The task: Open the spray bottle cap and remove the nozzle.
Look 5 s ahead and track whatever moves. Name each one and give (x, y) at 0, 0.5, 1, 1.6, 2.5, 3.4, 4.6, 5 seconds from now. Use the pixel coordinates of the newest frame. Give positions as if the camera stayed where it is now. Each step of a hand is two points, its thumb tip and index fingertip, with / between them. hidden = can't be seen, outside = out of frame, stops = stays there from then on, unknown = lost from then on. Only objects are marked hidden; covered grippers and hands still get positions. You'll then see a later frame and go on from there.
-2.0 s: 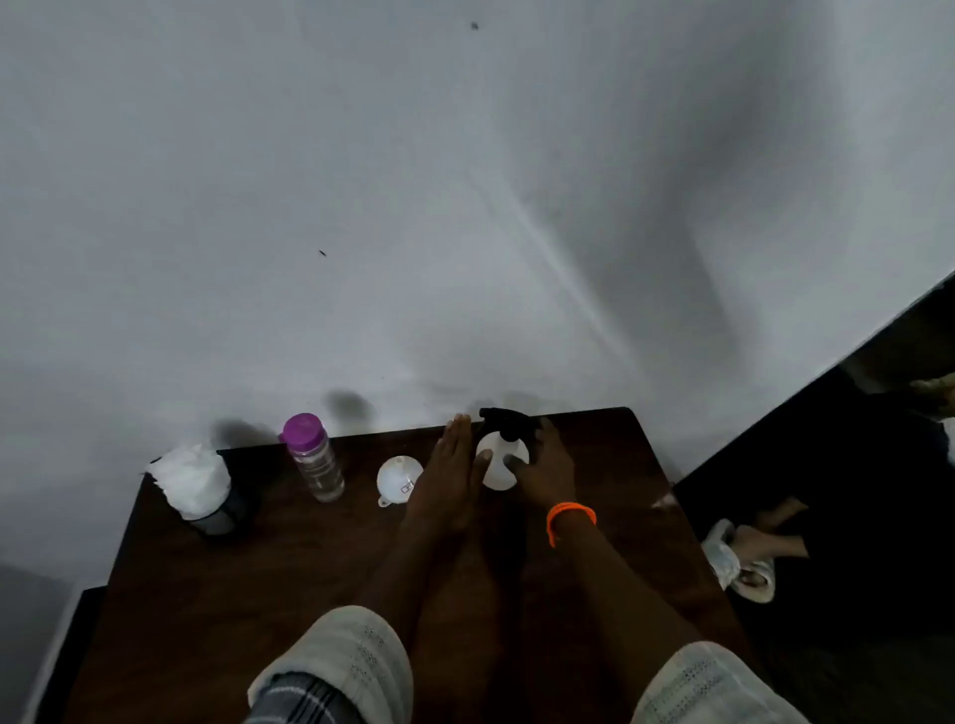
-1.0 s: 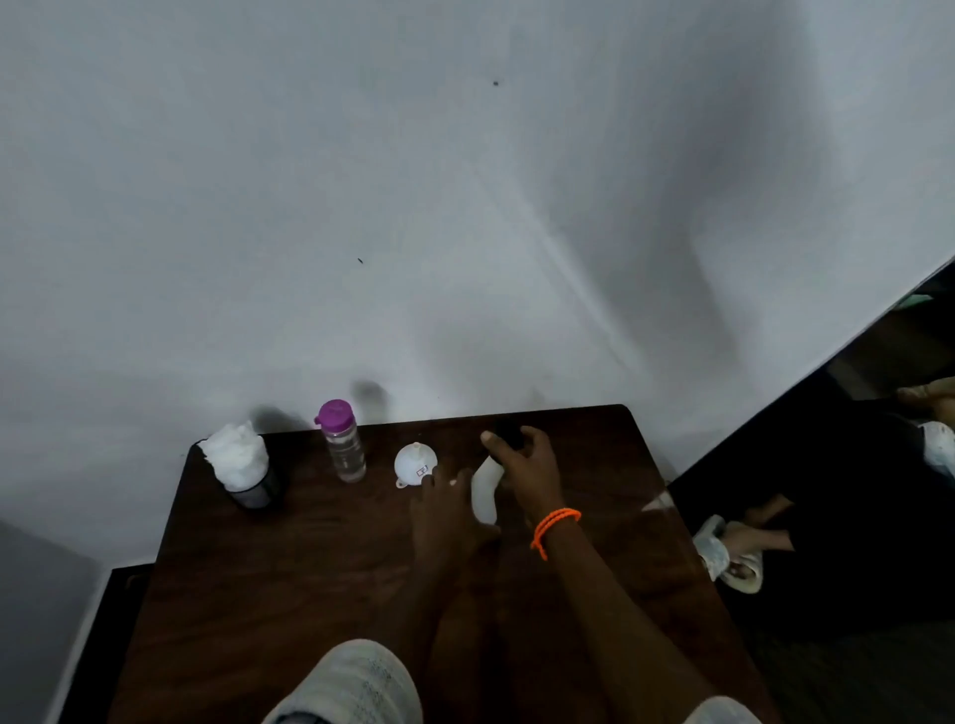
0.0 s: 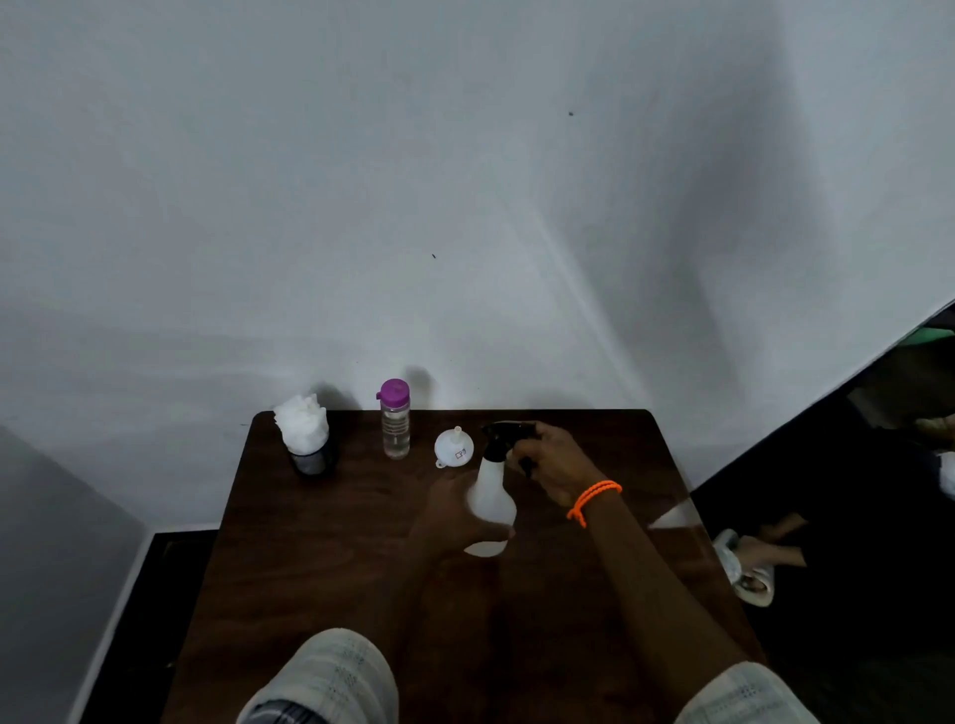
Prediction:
white spray bottle body: (489, 509) (494, 525) (495, 513) (495, 510) (492, 512) (488, 505) (479, 524) (472, 528)
black spray nozzle with tube: (504, 437) (502, 442) (513, 441) (514, 436) (492, 446) (489, 421) (568, 388) (590, 447)
left hand: (516, 531)/(487, 493) (514, 551)/(496, 505) (518, 523)/(489, 484) (520, 538)/(492, 480) (513, 540)/(489, 475) (507, 536)/(483, 477) (489, 565)/(481, 499) (479, 567)/(471, 508)
right hand: (510, 460)/(504, 434) (515, 450)/(507, 441) (480, 457)/(511, 466) (483, 454)/(496, 457) (497, 470)/(497, 436) (493, 449)/(496, 411) (548, 390)/(583, 385) (574, 425)/(598, 428)

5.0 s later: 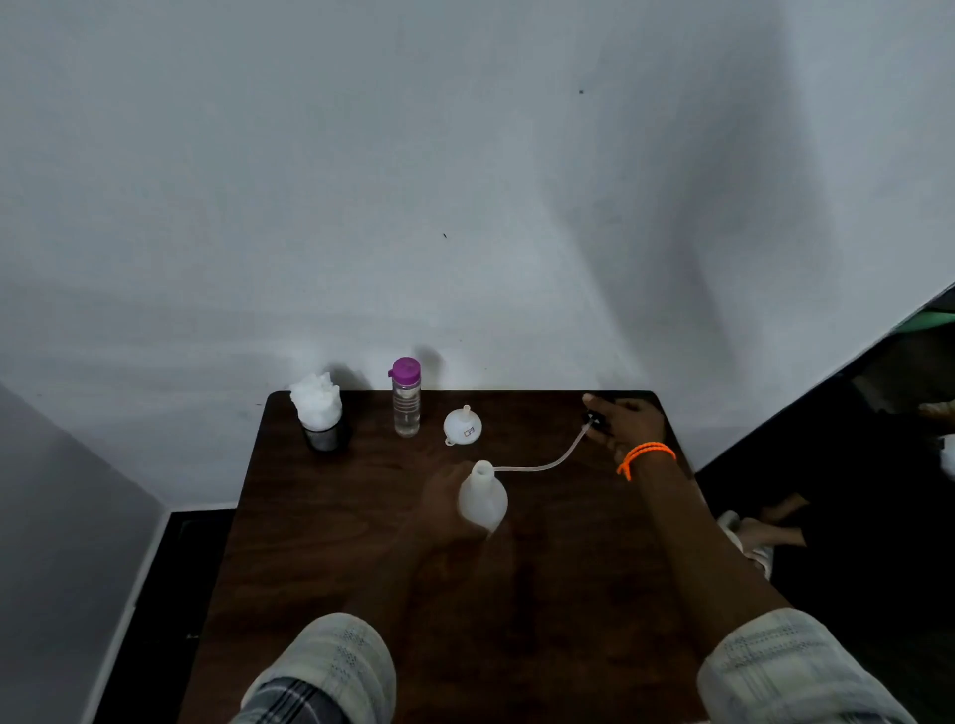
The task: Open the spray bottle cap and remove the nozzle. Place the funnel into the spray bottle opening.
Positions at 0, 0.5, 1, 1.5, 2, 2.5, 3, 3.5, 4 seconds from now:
white spray bottle body: (482, 499) (482, 503) (473, 508) (471, 517) (480, 525) stops
black spray nozzle with tube: (597, 421) (598, 435) (597, 434) (554, 488) (518, 513) stops
left hand: (490, 534)/(481, 480) (492, 537)/(483, 478) (480, 542)/(466, 482) (480, 549)/(466, 497) (487, 559)/(478, 505) (484, 567)/(467, 494) (443, 490)/(437, 465) (453, 437)/(452, 415) (463, 431)/(457, 402)
right hand: (581, 400)/(604, 403) (587, 413)/(610, 418) (595, 420)/(598, 421) (555, 492)/(557, 486) (520, 520)/(526, 511) (518, 513)/(532, 507) (511, 464)/(517, 470) (469, 435)/(473, 417) (490, 427)/(489, 415)

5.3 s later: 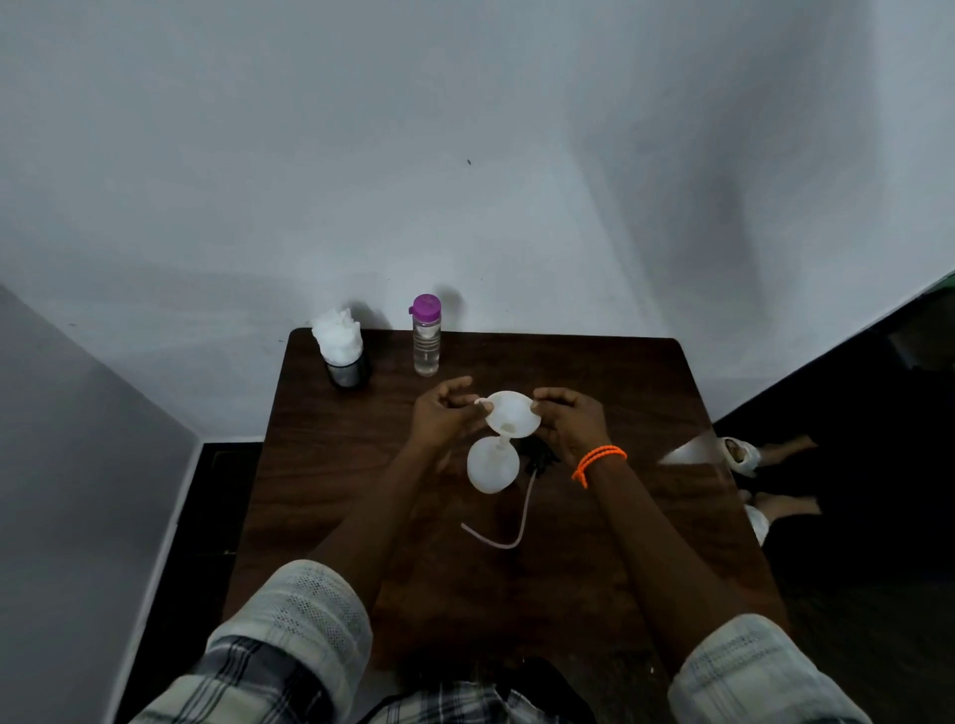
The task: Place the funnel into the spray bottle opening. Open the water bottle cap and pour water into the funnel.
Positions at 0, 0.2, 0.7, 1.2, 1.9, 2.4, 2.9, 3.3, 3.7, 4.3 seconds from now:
clear water bottle: (427, 346) (427, 346) (427, 346) (427, 346) (429, 345) (442, 339) (492, 314) (515, 317) (517, 342) (522, 347)
purple bottle cap: (427, 307) (427, 307) (427, 307) (427, 307) (426, 308) (430, 288) (476, 239) (502, 222) (517, 250) (515, 259)
left hand: (489, 411)/(472, 386) (487, 415)/(471, 390) (484, 430)/(469, 404) (471, 403)/(452, 390) (435, 340)/(423, 317) (454, 314)/(437, 312) (490, 249)/(476, 240) (492, 223)/(502, 202) (521, 250)/(517, 235) (527, 274)/(516, 220)
right hand: (532, 411)/(532, 400) (530, 415)/(531, 402) (525, 425)/(526, 412) (516, 394)/(523, 388) (439, 357)/(439, 341) (443, 348)/(444, 326) (474, 314)/(481, 294) (512, 316)/(500, 291) (512, 345)/(502, 323) (511, 356)/(512, 325)

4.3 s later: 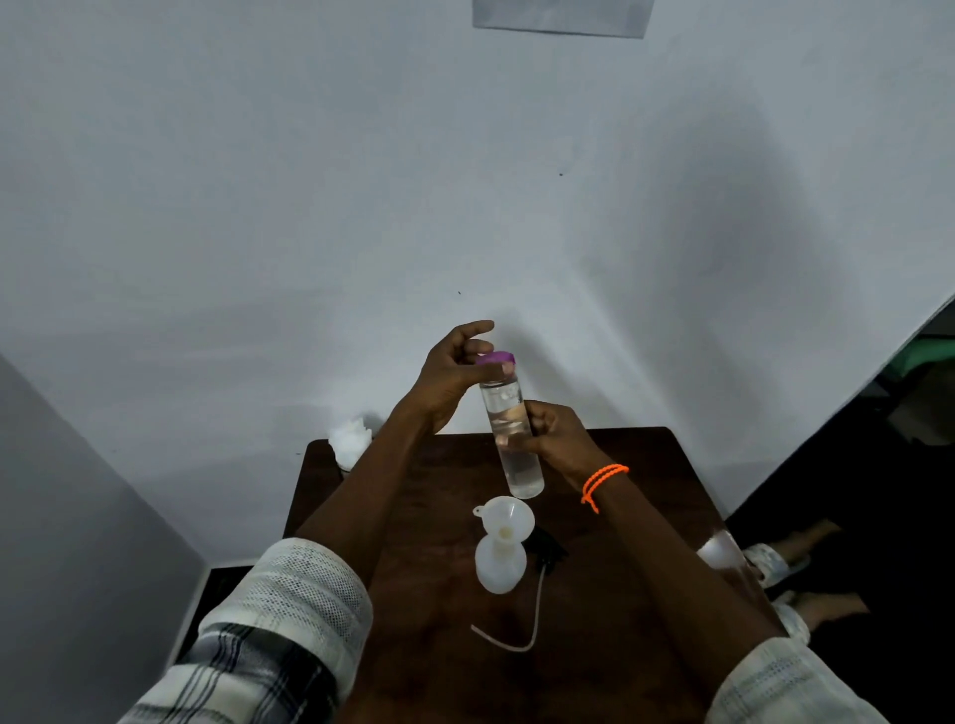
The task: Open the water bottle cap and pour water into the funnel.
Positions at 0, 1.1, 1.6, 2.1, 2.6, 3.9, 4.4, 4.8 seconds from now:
clear water bottle: (512, 436) (514, 441) (515, 441) (519, 445) (518, 442) (557, 501) (556, 512) (558, 517)
purple bottle cap: (497, 363) (502, 373) (504, 371) (505, 373) (506, 370) (448, 498) (454, 523) (455, 526)
left hand: (506, 373)/(495, 333) (497, 379)/(501, 339) (512, 393)/(507, 343) (523, 391)/(510, 347) (521, 390)/(516, 351) (480, 503)/(472, 510) (477, 504)/(474, 517) (478, 507)/(479, 517)
right hand: (500, 443)/(499, 416) (505, 451)/(504, 422) (506, 453)/(506, 424) (508, 455)/(511, 417) (509, 455)/(513, 416) (559, 534)/(556, 483) (556, 540)/(557, 497) (560, 537)/(559, 501)

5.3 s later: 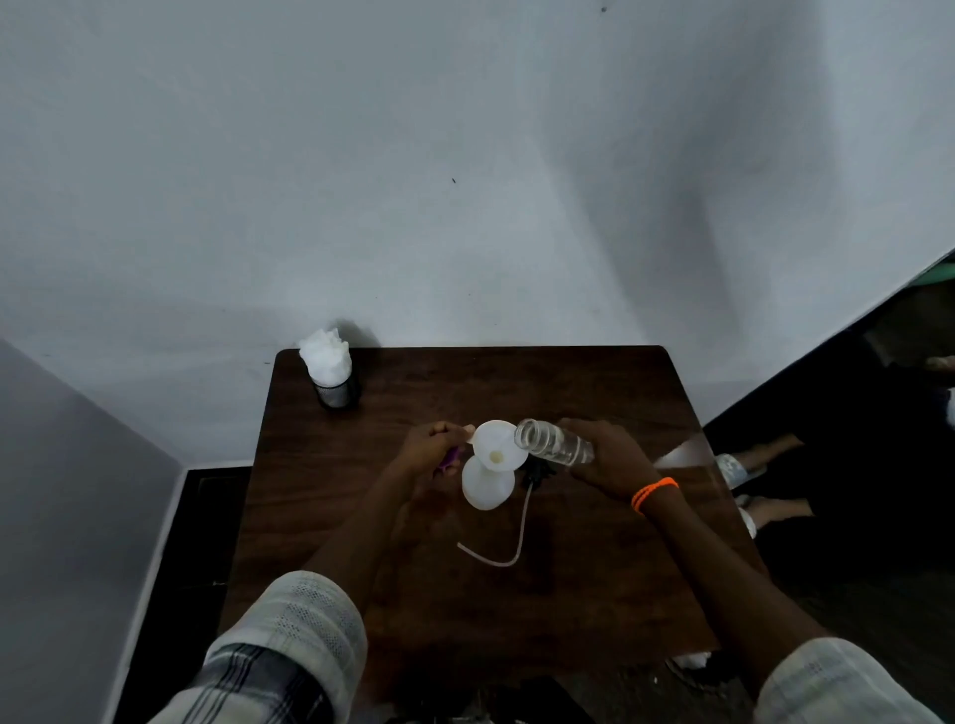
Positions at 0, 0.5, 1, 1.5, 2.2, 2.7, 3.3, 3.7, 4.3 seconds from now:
clear water bottle: (561, 445) (566, 444) (567, 444) (567, 441) (565, 439) (566, 435) (566, 433) (568, 431) (572, 428)
right hand: (560, 460)/(555, 429) (564, 454)/(560, 424) (565, 455)/(562, 424) (575, 458)/(563, 419) (584, 462)/(564, 420) (586, 462)/(563, 415) (591, 472)/(567, 425) (598, 472)/(570, 425) (598, 467)/(573, 422)

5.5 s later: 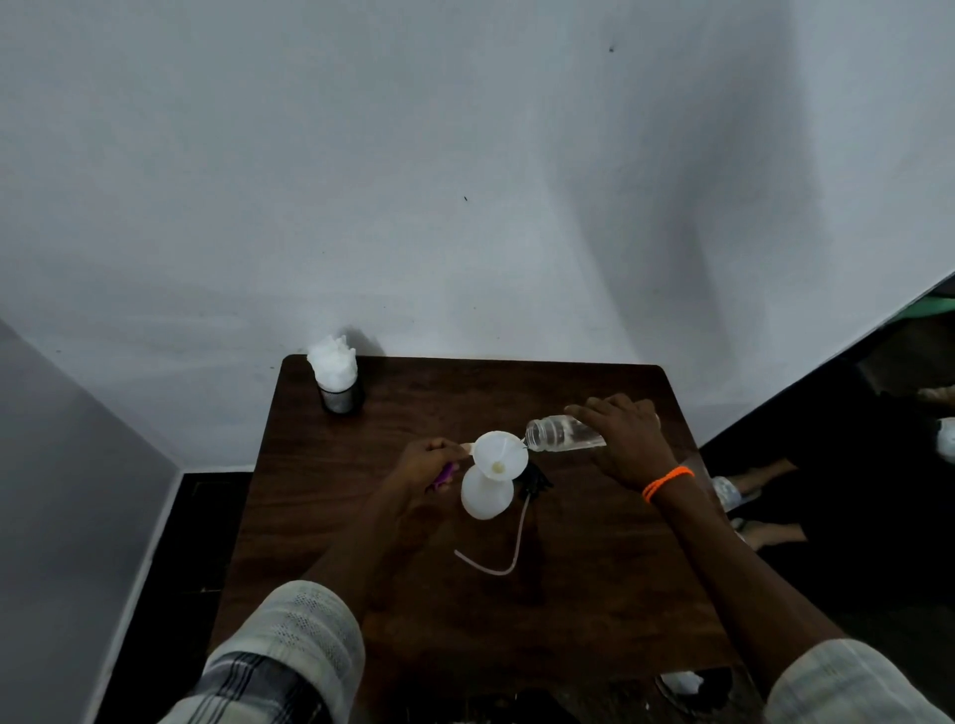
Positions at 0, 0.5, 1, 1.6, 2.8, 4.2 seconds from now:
purple bottle cap: (443, 475) (442, 477) (441, 478) (440, 479) (441, 478) (422, 474)
left hand: (462, 453)/(463, 457) (462, 455)/(464, 459) (460, 455)/(463, 461) (463, 457)/(462, 464) (464, 456)/(463, 462) (420, 447)/(440, 464)
right hand: (609, 474)/(575, 429) (612, 471)/(578, 425) (608, 465)/(577, 419) (608, 466)/(576, 419) (605, 457)/(573, 412) (608, 452)/(571, 411)

